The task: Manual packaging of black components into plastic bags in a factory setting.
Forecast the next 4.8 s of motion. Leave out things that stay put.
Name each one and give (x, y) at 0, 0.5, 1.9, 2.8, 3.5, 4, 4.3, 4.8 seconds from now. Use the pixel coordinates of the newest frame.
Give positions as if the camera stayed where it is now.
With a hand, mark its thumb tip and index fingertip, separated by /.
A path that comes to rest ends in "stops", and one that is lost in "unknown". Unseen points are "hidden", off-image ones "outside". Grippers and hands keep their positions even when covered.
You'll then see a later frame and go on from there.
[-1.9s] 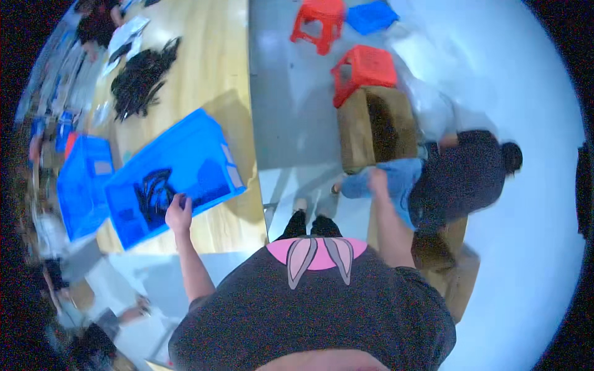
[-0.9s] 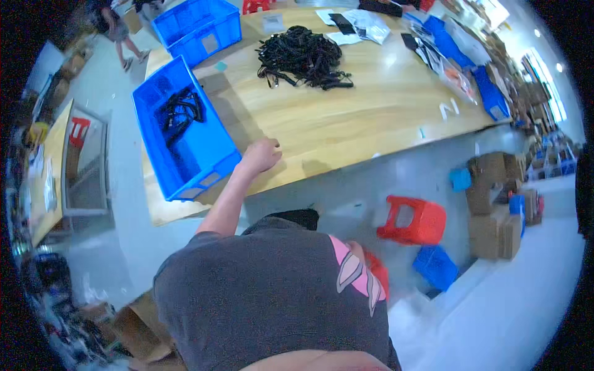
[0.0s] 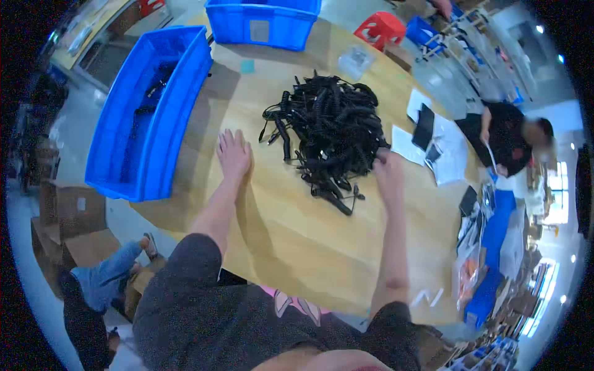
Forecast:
stack of clear plastic bags: (355, 62) (355, 63) (254, 222) (272, 229) (247, 206) (260, 233) (268, 250) (275, 249)
red plastic stool: (301, 339) (301, 339) (301, 339) (301, 339) (296, 327) (283, 323) (260, 304) (243, 301)
left hand: (245, 144)/(236, 132) (246, 154)/(235, 139) (244, 144)/(251, 136) (274, 226)/(274, 222) (253, 206)/(249, 206) (257, 229)/(255, 224) (268, 245)/(273, 242) (272, 246)/(278, 245)
right hand: (377, 162)/(380, 153) (345, 79)/(347, 68) (260, 220)/(259, 211) (266, 293)/(266, 292) (294, 337)/(298, 343) (280, 327)/(289, 343) (255, 309)/(267, 318) (296, 305)/(302, 306)

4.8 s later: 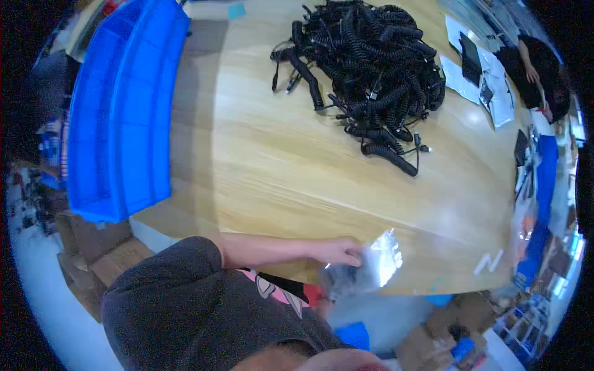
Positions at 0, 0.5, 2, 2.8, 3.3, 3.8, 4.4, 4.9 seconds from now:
stack of clear plastic bags: (365, 266) (391, 242) (295, 188) (293, 195) (297, 191) (301, 199) (297, 216) (298, 235)
red plastic stool: (312, 295) hidden (301, 287) stops
single clear plastic bag: hidden hidden hidden hidden hidden hidden (299, 196) (311, 230)
left hand: (358, 261)/(362, 256) (372, 250)/(378, 244) (280, 205)/(270, 190) (277, 207)/(269, 196) (283, 207)/(278, 197) (283, 215)/(283, 209) (268, 224)/(266, 216) (282, 247)/(291, 245)
right hand: (369, 293)/(374, 292) (432, 50)/(437, 33) unknown

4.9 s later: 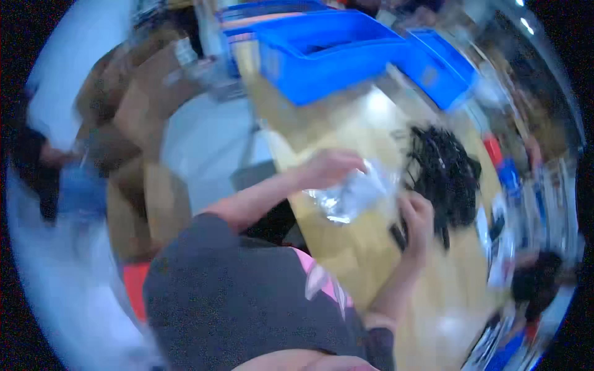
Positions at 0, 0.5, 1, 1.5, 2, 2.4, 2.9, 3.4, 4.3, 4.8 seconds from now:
single clear plastic bag: (381, 181) (403, 165) (399, 174) (378, 172) (400, 132) (403, 139) (398, 140) (394, 137) stops
left hand: (355, 173)/(366, 173) (377, 188)/(379, 181) (384, 201)/(375, 193) (377, 193)/(368, 194) (411, 156)/(402, 158) (403, 157)/(399, 159) (402, 166)/(397, 168) stops
right hand: (402, 199)/(398, 201) (420, 185)/(416, 180) (379, 195)/(382, 196) (376, 196)/(375, 193) (406, 159)/(411, 154) (401, 159)/(405, 158) (398, 162)/(403, 164) (396, 161)/(402, 168) (392, 167)/(397, 167) (395, 162)/(400, 170)

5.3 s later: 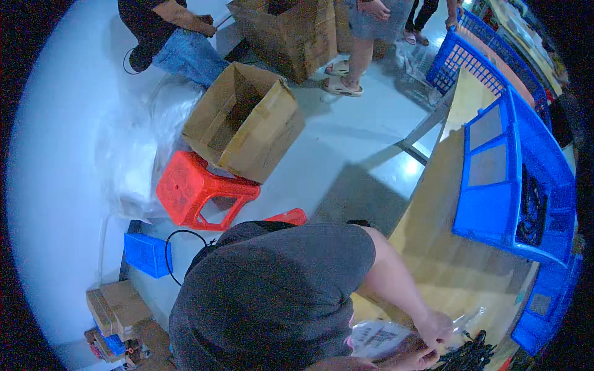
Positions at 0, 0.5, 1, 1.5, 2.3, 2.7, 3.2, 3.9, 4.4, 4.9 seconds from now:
single clear plastic bag: (465, 324) (461, 325) (450, 323) (460, 315) (428, 317) (404, 345) (334, 343) (356, 307) (357, 311) (357, 314)
left hand: (436, 354)/(431, 340) (433, 343)/(432, 334) (435, 334)/(433, 322) (445, 318)/(443, 312) outside outside (332, 340)/(340, 347) (381, 306)/(386, 305) (381, 311)/(387, 309) (381, 314)/(387, 312)
right hand: (430, 347)/(438, 342) (434, 341)/(435, 340) (433, 328)/(436, 324) (440, 319)/(443, 315) (441, 321)/(441, 318) (420, 323)/(428, 323) (346, 358)/(350, 354) (387, 361)/(400, 370) (390, 364)/outside (388, 367)/outside

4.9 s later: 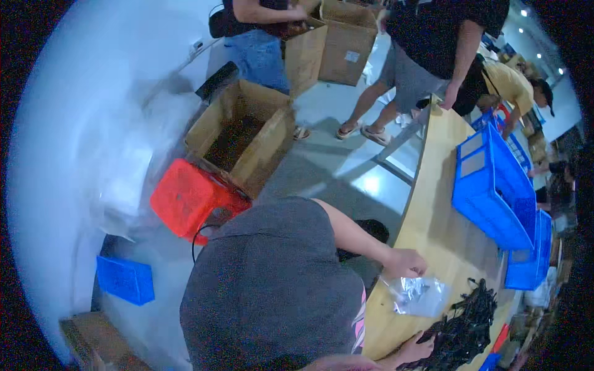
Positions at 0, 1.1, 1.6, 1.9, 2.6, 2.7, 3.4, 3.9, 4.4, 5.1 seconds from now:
left hand: (415, 277)/(419, 275) (411, 275)/(414, 273) (411, 274)/(414, 272) (409, 273)/(411, 271) (412, 273)/(414, 273) (411, 272)/(414, 272) (410, 275)/(412, 275) (405, 278)/(408, 278) (396, 288)/(399, 288) (395, 285)/(398, 285)
right hand: (424, 332)/(435, 336) (424, 335)/(431, 338) (435, 324)/(444, 325) (422, 275)/(435, 272) (473, 211)/(479, 209) (475, 206)/(480, 204) (477, 293)/(483, 283) (519, 199)/(521, 188) (516, 222)/(522, 221) (523, 232)/(527, 232)

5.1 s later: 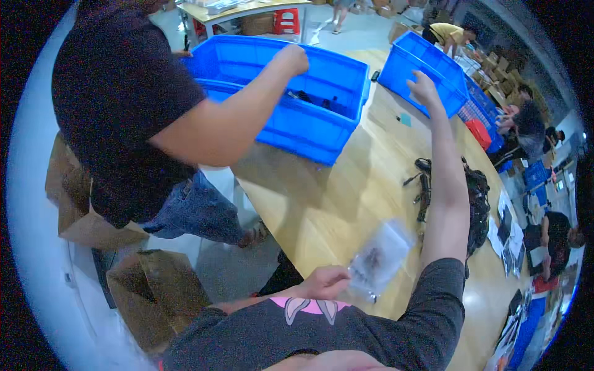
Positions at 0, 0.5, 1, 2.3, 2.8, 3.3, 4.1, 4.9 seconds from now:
single clear plastic bag: (355, 289) (358, 290) (361, 292) (348, 272) (340, 267) (327, 253) (335, 258) (346, 282)
left hand: (346, 284)/(349, 279) (350, 285)/(352, 280) (352, 285)/(355, 279) (338, 266)/(341, 263) (330, 259)/(332, 256) (319, 242)/(324, 239) (337, 241)/(338, 236) (345, 265)/(345, 263)
right hand: (406, 85)/(409, 78) (359, 55)/(362, 43) (402, 96)/(406, 85) (382, 101)/(385, 96) (362, 74)/(362, 72) (364, 74)/(367, 70) (410, 168)/(410, 156) (382, 268)/(390, 253)

